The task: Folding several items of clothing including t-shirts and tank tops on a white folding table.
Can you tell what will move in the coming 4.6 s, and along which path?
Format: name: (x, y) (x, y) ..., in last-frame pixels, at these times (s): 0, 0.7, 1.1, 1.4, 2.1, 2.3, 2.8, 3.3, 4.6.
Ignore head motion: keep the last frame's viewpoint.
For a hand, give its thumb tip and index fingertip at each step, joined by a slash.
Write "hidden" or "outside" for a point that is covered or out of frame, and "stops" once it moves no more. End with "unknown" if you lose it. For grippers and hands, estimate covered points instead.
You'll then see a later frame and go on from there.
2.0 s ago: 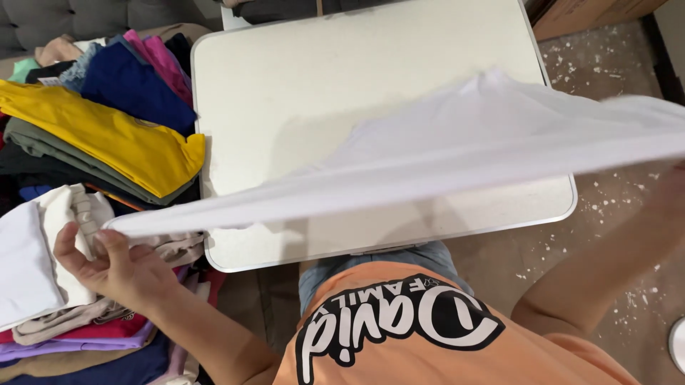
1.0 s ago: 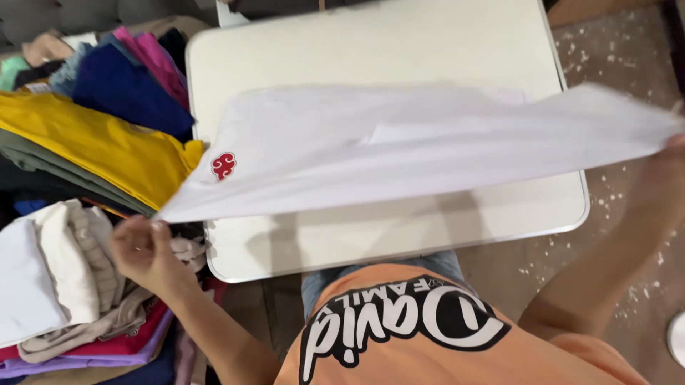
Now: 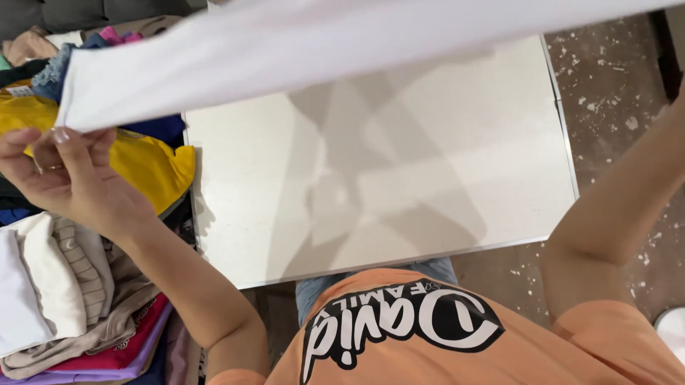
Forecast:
white tank top with logos: (353, 32) (378, 141) (375, 150) (375, 150) (379, 144) (376, 149) (369, 164) (377, 169) (377, 193)
left hand: (66, 134)/(40, 136) (203, 231)/(192, 230) (215, 241)/(207, 235) (316, 198)/(316, 184) (383, 208)/(379, 181) (374, 209)/(369, 181) (219, 145)/(207, 129) (215, 149)/(218, 137) (203, 208)/(202, 200)
right hand: (672, 23)/(684, 16) (545, 170)/(554, 162) (541, 188)/(545, 178) (460, 175)/(452, 159) (488, 162)/(504, 138) (489, 167)/(503, 141) (493, 67)/(499, 42) (514, 77)/(503, 72) (530, 183)/(513, 167)

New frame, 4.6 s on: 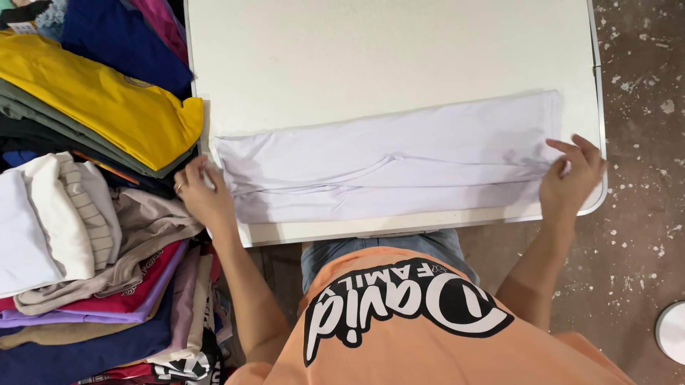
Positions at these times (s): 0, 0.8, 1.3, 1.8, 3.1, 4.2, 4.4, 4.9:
white tank top with logos: (391, 166) (383, 157) (392, 162) (385, 162) (322, 180) (314, 170) (315, 171) (323, 168)
left hand: (210, 170)/(209, 161) (391, 163)/(392, 137) (395, 158)/(394, 133) (422, 143)/(399, 112) (297, 177)/(300, 170) (303, 158)/(291, 131) (280, 156)/(259, 131) (272, 160)/(250, 135)
right hand: (557, 165)/(541, 147) (431, 150)/(429, 122) (506, 163)/(538, 143) (522, 142)/(575, 122) (335, 205)/(325, 151) (314, 165)/(309, 135) (337, 164)/(341, 131) (375, 157)/(394, 122)

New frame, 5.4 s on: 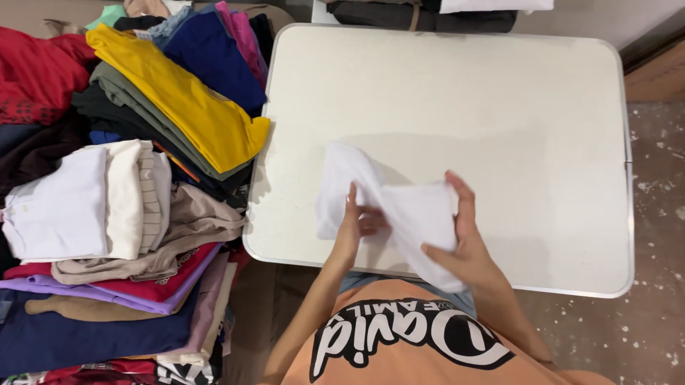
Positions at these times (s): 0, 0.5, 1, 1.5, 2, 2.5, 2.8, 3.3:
white tank top with logos: (391, 209) (433, 174) (433, 185) (434, 189) (430, 190) (428, 203) (428, 218) (427, 225)
left hand: (348, 197)/(354, 186) (362, 153)/(372, 140) (420, 182)/(424, 156) (421, 187)/(416, 156) (404, 212)/(385, 172) (398, 227)/(391, 187) (393, 239)/(383, 196) (393, 271)/(389, 235)
right hand: (429, 245)/(451, 177) (416, 266)/(382, 240) (454, 190)/(449, 162) (466, 177)/(488, 155) (445, 206)/(473, 177) (453, 213)/(460, 194) (460, 217)/(461, 201) (455, 216)/(451, 198)

